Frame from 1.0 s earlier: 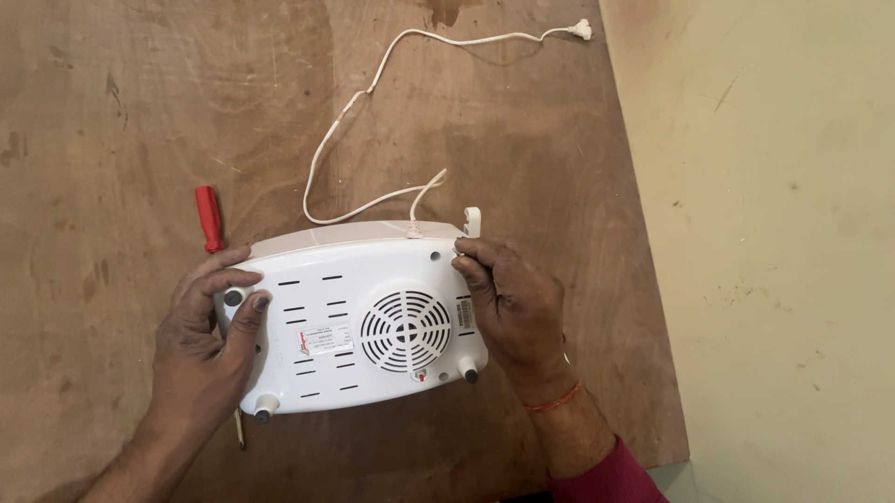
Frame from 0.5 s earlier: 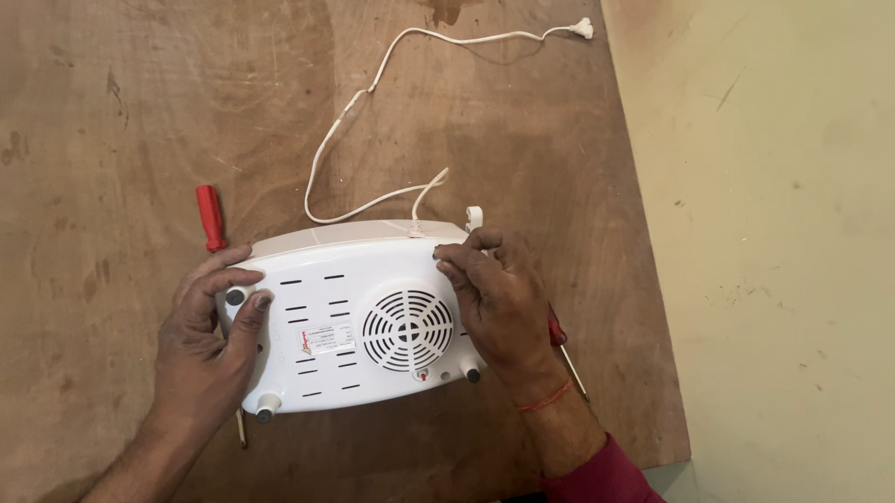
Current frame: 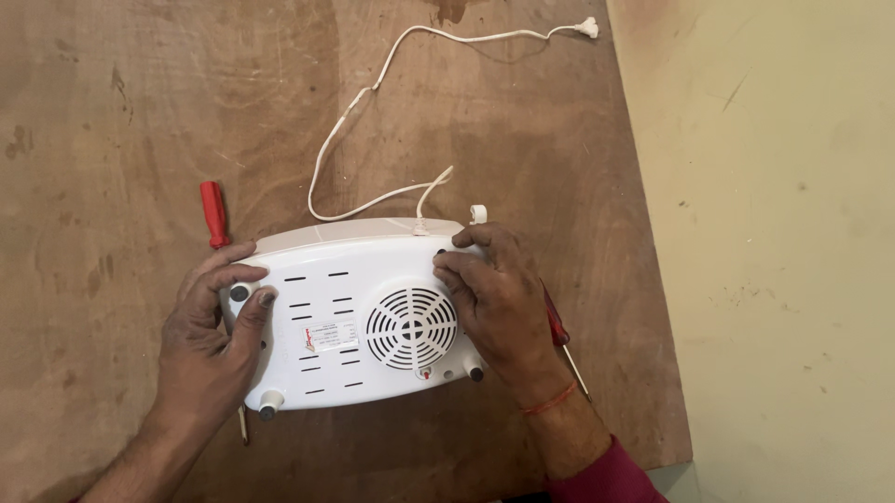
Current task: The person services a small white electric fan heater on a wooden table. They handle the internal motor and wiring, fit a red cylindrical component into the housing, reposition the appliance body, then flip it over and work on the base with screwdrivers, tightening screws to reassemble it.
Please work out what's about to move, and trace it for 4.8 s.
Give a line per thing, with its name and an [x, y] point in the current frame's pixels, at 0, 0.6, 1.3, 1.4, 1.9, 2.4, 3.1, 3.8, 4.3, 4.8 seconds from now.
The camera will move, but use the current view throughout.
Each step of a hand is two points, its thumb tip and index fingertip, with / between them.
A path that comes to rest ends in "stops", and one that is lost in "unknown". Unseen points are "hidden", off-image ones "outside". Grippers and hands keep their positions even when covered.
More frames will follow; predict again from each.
white fan heater: [361, 317] [357, 308] [375, 289] [377, 289] [365, 304] [365, 320] stops
small metal screw: [409, 327] [367, 427] [361, 386] [360, 380] [356, 349] [443, 258] [444, 259] [445, 261] hidden hidden
left hand: [271, 292]/[261, 276] [263, 283]/[254, 263] [284, 260]/[274, 239] [283, 261]/[272, 240] [275, 281]/[264, 259] [274, 303]/[266, 280] [276, 302]/[265, 277] stops
right hand: [441, 273]/[443, 263] [445, 427]/[472, 420] [406, 409]/[394, 397] [402, 419]/[391, 410] [385, 367]/[374, 354] [456, 269]/[457, 251] [445, 277]/[445, 254] [439, 281]/[443, 248] [466, 261]/[471, 231] [543, 246]/[549, 231]

